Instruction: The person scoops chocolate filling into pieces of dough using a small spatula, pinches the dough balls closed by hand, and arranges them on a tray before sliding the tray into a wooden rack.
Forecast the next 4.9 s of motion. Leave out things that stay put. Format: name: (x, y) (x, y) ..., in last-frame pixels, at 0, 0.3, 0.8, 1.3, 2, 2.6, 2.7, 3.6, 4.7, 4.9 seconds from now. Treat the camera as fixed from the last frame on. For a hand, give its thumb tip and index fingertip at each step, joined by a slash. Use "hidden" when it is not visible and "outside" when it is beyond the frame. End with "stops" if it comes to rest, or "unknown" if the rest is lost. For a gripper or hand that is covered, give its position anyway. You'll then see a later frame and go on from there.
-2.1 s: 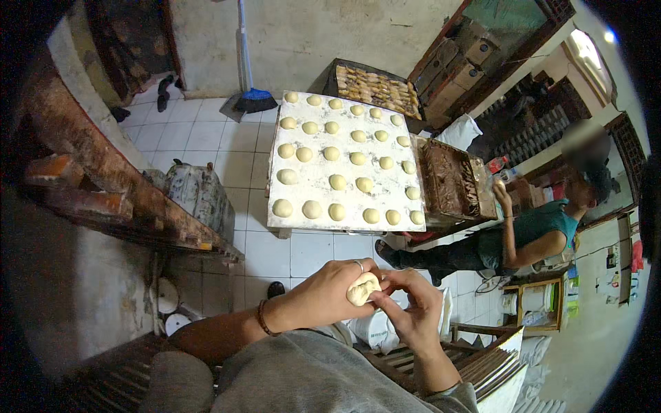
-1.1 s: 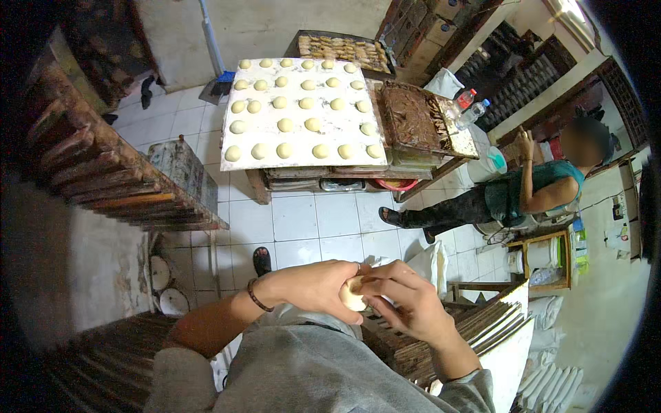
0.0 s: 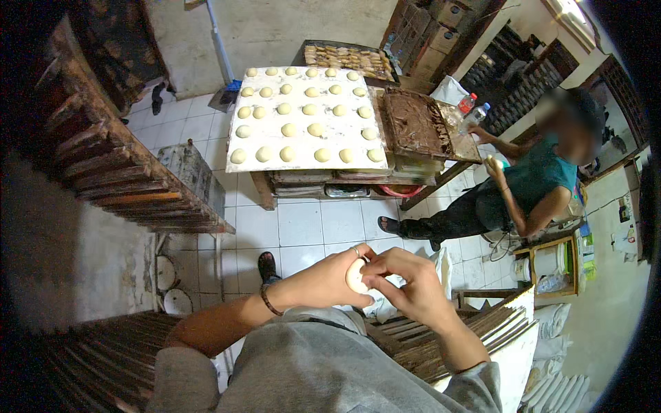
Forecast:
pale dough ball: (357, 276) (358, 271) (354, 276) (357, 267) (359, 273) (368, 260) (369, 259) (355, 280) (336, 257) (315, 223)
left hand: (369, 301)/(373, 264) (369, 297)/(367, 263) (364, 301)/(367, 272) (371, 293)/(368, 254) (364, 303)/(368, 277) (377, 286)/(367, 260) (377, 285)/(367, 257) (375, 302)/(369, 301) (336, 237)/(362, 240) (296, 196)/(340, 198)
right hand: (370, 284)/(368, 270) (368, 280)/(364, 267) (368, 283)/(363, 268) (370, 279)/(367, 265) (372, 288)/(362, 270) (374, 275)/(373, 263) (374, 273)/(374, 261) (394, 273)/(395, 260) (341, 275)/(365, 233) (330, 255)/(351, 215)

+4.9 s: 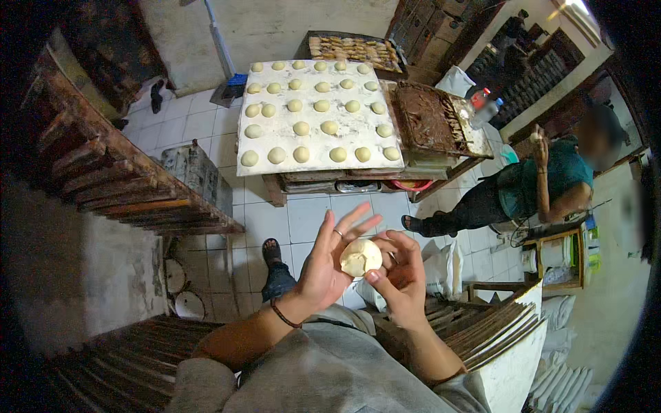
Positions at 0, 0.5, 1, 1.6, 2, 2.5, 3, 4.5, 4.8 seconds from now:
pale dough ball: (360, 258) (264, 172) (243, 158) (271, 131) stops
pale dough ball: (301, 128) (301, 128) (301, 128) (301, 128) (301, 128) (296, 129) (302, 165) (377, 286) (382, 276)
left hand: (324, 213)/(369, 212) (252, 161)/(270, 165) (234, 148)/(250, 148) (256, 140)/(252, 122) (252, 139)/(252, 123) (279, 136)/(275, 118) (281, 148)/(289, 154) (387, 288)/(385, 280) (385, 268)/(377, 266)
right hand: (364, 276)/(383, 233) (266, 185)/(265, 167) (242, 166)/(243, 156) (268, 135)/(273, 126) (270, 140)/(268, 122) (288, 121)/(293, 118) (295, 160)/(298, 158) (386, 292)/(385, 292) (394, 283)/(390, 280)

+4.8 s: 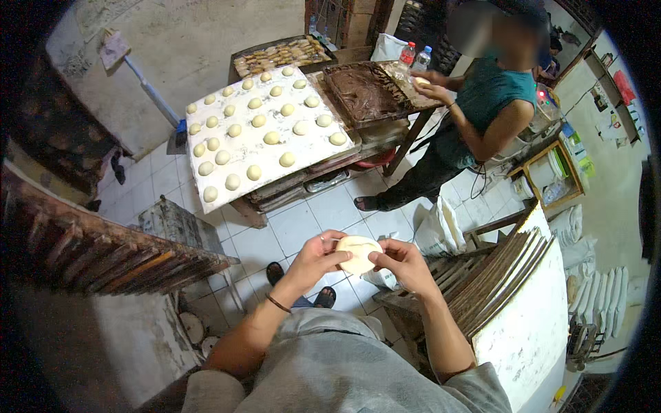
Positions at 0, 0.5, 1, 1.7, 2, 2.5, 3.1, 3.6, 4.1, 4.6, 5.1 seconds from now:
pale dough ball: (358, 255) (313, 217) (264, 185) (275, 164) (270, 156) (268, 139) (320, 88) (342, 86) (308, 97) (296, 120) (259, 176)
small chocolate-covered spatula: hidden hidden hidden hidden (372, 125) (350, 103) (365, 86) (352, 81) (343, 94) hidden hidden
left hand: (352, 245)/(346, 246) (298, 206)/(302, 201) (252, 172)/(258, 174) (281, 167)/(280, 156) (278, 155)/(280, 153) (266, 127)/(267, 131) (316, 74)/(321, 80) (328, 55)/(349, 78) (294, 72)/(311, 89) (276, 100)/(297, 105) (233, 183)/(240, 159)
right hand: (370, 257)/(367, 256) (316, 212)/(316, 208) (264, 188)/(266, 180) (353, 122)/(364, 116) (369, 131)/(373, 133) (353, 106)/(353, 106) (373, 86)/(368, 88) (370, 80)/(367, 80) (366, 95)/(360, 89) (308, 128)/(299, 105) (264, 184)/(265, 174)

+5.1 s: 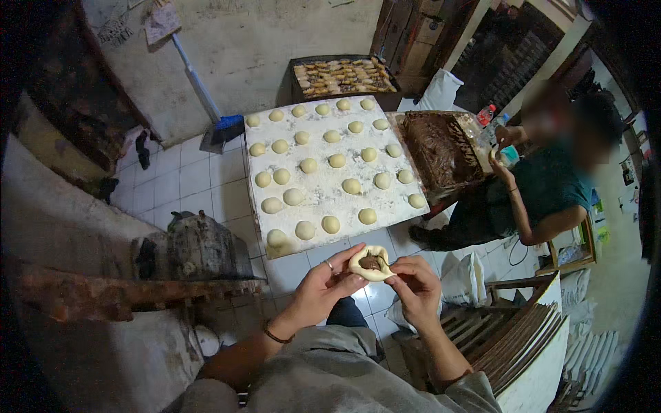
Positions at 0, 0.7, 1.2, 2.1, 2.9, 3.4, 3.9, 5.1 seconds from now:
pale dough ball: (372, 263) (442, 357) (455, 401) (450, 394) stops
left hand: (358, 281)/(360, 246) (433, 373)/(440, 345) (450, 400)/(458, 394) (454, 398)/(457, 381) (453, 394)/(455, 372) (455, 403)/(456, 380) stops
right hand: (385, 280)/(388, 270) (448, 358)/(452, 346) (462, 397)/(465, 386) (461, 401)/(464, 392) (462, 394)/(464, 388) (458, 397)/(459, 390) (461, 399)/(463, 388) (464, 397)/(464, 388)

